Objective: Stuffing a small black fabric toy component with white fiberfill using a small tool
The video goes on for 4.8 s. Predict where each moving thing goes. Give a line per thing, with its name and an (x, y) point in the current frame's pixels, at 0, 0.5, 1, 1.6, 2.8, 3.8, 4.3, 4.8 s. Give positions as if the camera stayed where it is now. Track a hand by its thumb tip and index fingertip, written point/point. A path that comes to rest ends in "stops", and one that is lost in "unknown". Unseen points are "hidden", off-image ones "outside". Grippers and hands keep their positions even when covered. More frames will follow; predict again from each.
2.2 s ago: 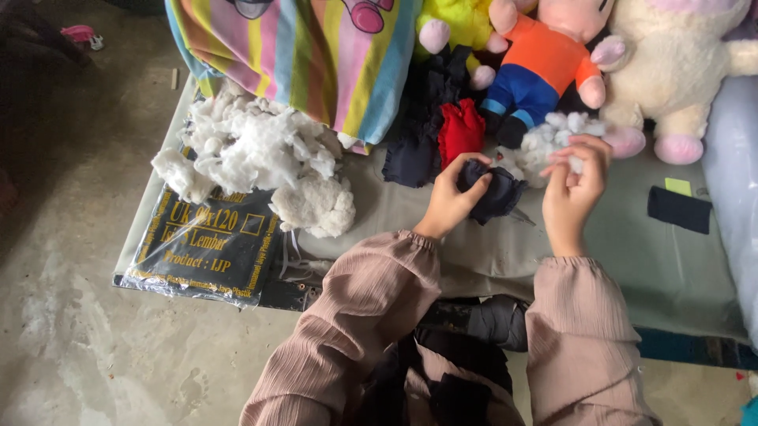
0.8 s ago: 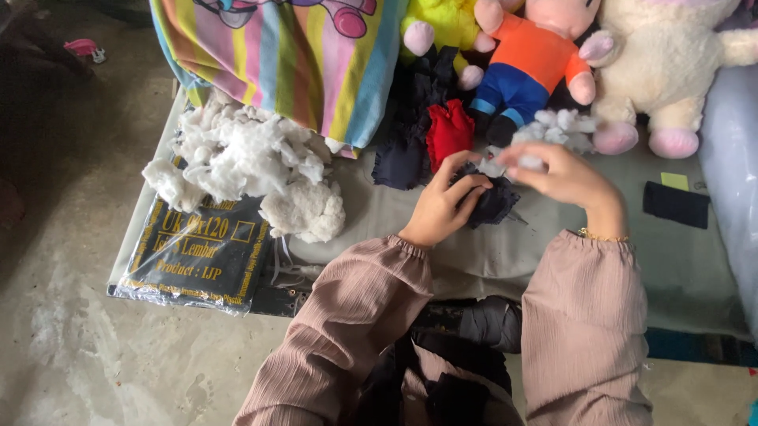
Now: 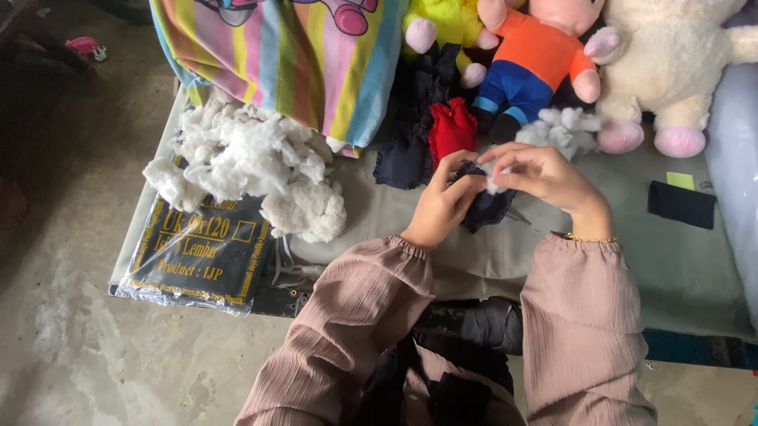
black fabric toy pouch: (486, 199) (486, 201) (475, 203) (476, 181) (486, 191) (480, 188) stops
left hand: (479, 183)/(483, 183) (480, 185)/(492, 185) (471, 180)/(483, 180) (481, 178)/(472, 166) (483, 176)/(480, 183) (477, 176)/(476, 181) (462, 163)/(467, 173) (477, 172)/(469, 180)
right hand: (490, 181)/(492, 178) (489, 187)/(485, 171) (480, 222)/(471, 192) (484, 193)/(484, 167) (489, 196)/(483, 174) (477, 205)/(473, 181) (473, 185)/(472, 166) (473, 199)/(476, 172)

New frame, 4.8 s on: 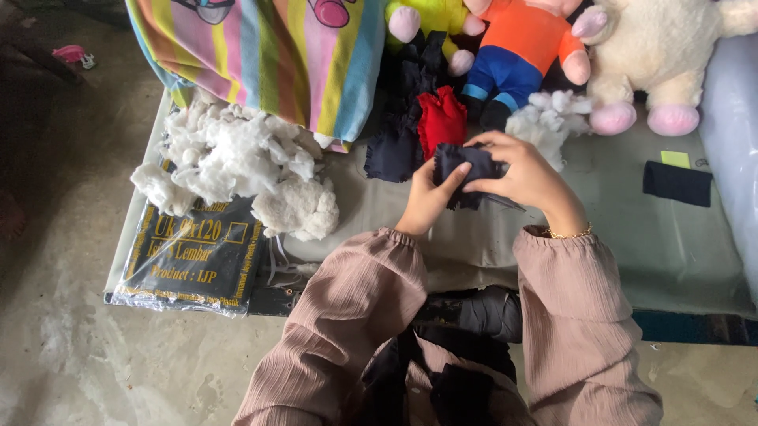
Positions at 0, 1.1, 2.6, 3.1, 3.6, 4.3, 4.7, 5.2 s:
black fabric toy pouch: (467, 174) (446, 175) (464, 191) (465, 190) (463, 187) (462, 189) (463, 191) (468, 193)
white fiberfill tuft: hidden (497, 146) (488, 149) (502, 151) (500, 141) (517, 142) (507, 162) (492, 154)
left hand: (467, 161)/(459, 170) (451, 152)/(441, 163) (465, 170)/(457, 185) (473, 171)/(463, 187) (468, 173)/(470, 163) (464, 173)/(464, 165) (464, 173)/(466, 165) (472, 179)/(473, 172)
right hand: (464, 189)/(465, 161) (508, 147)/(505, 139) (500, 141)/(501, 133) (527, 121)/(500, 121) (500, 140)/(502, 116) (546, 136)/(524, 117) (499, 170)/(495, 165) (491, 163)/(496, 157)

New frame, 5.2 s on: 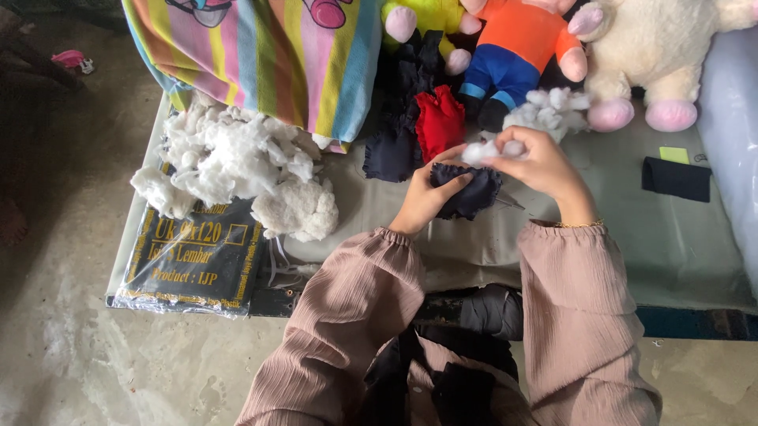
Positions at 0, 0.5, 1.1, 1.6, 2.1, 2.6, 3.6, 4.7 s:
white fiberfill tuft: (490, 151) (485, 155) (491, 150) (507, 143) (492, 157) (520, 142) (498, 162) (501, 168)
left hand: (470, 177)/(472, 170) (469, 174)/(470, 168) (469, 172)/(465, 179) (470, 172)/(466, 179) (470, 172)/(464, 178) (468, 177)/(471, 160) (475, 179)/(475, 154) (469, 172)/(471, 167)
right hand: (489, 161)/(494, 154) (493, 171)/(485, 160) (514, 143)/(507, 131) (542, 122)/(544, 113) (502, 142)/(497, 133) (524, 122)/(556, 95) (481, 169)/(477, 170) (485, 171)/(483, 174)

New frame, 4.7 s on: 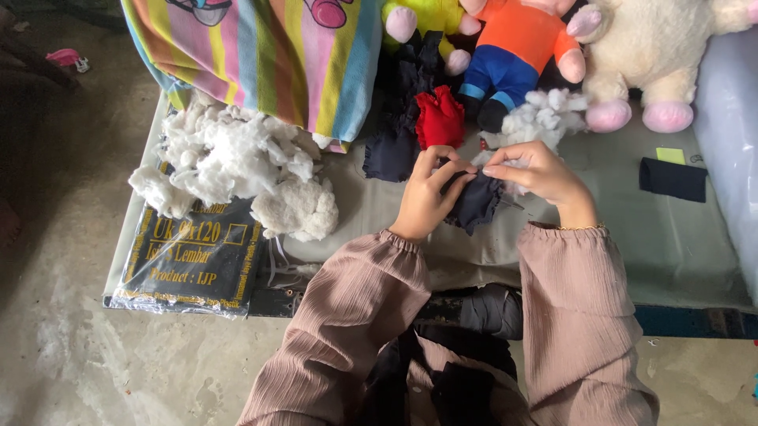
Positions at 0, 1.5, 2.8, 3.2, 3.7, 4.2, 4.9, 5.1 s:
black fabric toy pouch: (475, 198) (478, 198) (474, 199) (468, 198) (464, 169) (462, 178) (466, 165) (465, 168)
left hand: (471, 172)/(472, 167) (476, 179)/(478, 177) (476, 178)/(478, 176) (469, 176)/(472, 173) (471, 170)/(441, 128) (474, 175)/(450, 135) (479, 168)/(465, 160) (479, 172)/(466, 169)
right hand: (486, 171)/(484, 174) (483, 177)/(484, 155) (485, 183)/(476, 175) (469, 217)/(459, 192) (469, 187)/(464, 154) (469, 197)/(466, 175) (476, 179)/(483, 139) (476, 178)/(476, 154)

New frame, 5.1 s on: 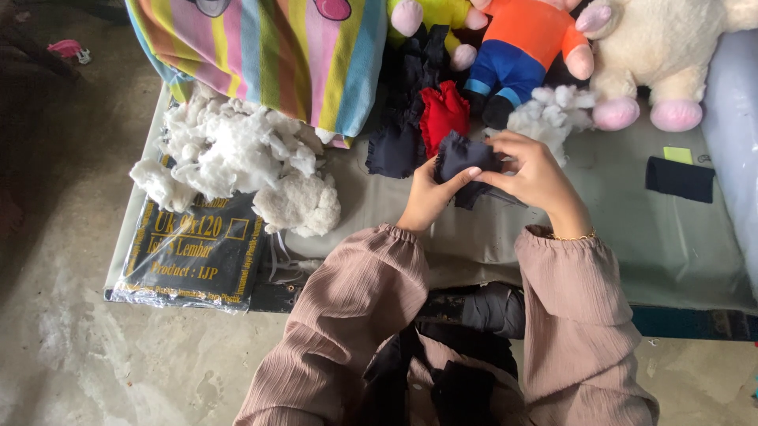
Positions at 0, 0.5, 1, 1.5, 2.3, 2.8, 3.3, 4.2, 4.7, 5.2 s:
black fabric toy pouch: (468, 166) (467, 166) (472, 170) (467, 167) (468, 170) (473, 181) (462, 169) (459, 172) stops
left hand: (482, 169)/(469, 167) (476, 167)/(465, 166) (487, 176)/(474, 163) (479, 167)/(465, 166) (462, 158)/(462, 169) (468, 165)/(467, 175) (475, 165)/(463, 159) (466, 156)/(457, 158) (468, 159)/(454, 165) (462, 156)/(453, 161)
right hand: (479, 176)/(479, 151) (484, 162)/(483, 140) (481, 167)/(480, 152) (478, 181)/(480, 139) (472, 183)/(472, 146) (469, 185)/(469, 172) (483, 162)/(483, 149) (469, 182)/(476, 159) (469, 178)/(477, 154) (468, 183)/(473, 165)

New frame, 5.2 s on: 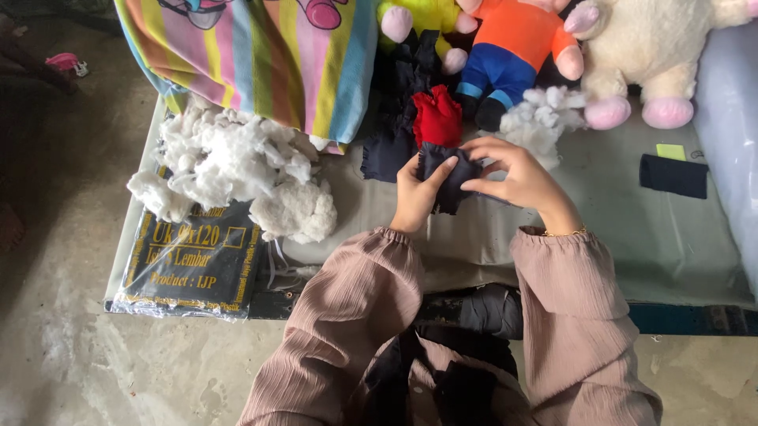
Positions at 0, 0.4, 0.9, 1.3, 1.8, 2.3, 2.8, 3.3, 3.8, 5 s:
black fabric toy pouch: (449, 176) (452, 179) (437, 172) (439, 179) (449, 188) (452, 187) (462, 195) (459, 191) (465, 175) (452, 147)
white fiberfill tuft: hidden hidden hidden (494, 157) (489, 132) (466, 155) (484, 160) (497, 147) hidden (506, 165)
left hand: (456, 157)/(446, 163) (467, 169)/(458, 166) (436, 147)/(427, 147) (461, 164)/(435, 162) (472, 172)/(449, 170) (470, 175)/(453, 172) (478, 191)/(464, 182) (479, 190)/(459, 162) (469, 173)/(448, 145) (469, 167)/(444, 156)
right hand: (463, 185)/(466, 166) (467, 176)/(470, 174) (481, 148)/(483, 129) (501, 166)/(493, 149) (498, 147)/(498, 125) (489, 162)/(482, 151) (481, 167)/(474, 149) (536, 129)/(518, 106) (483, 156)/(489, 145) (477, 176)/(482, 168)

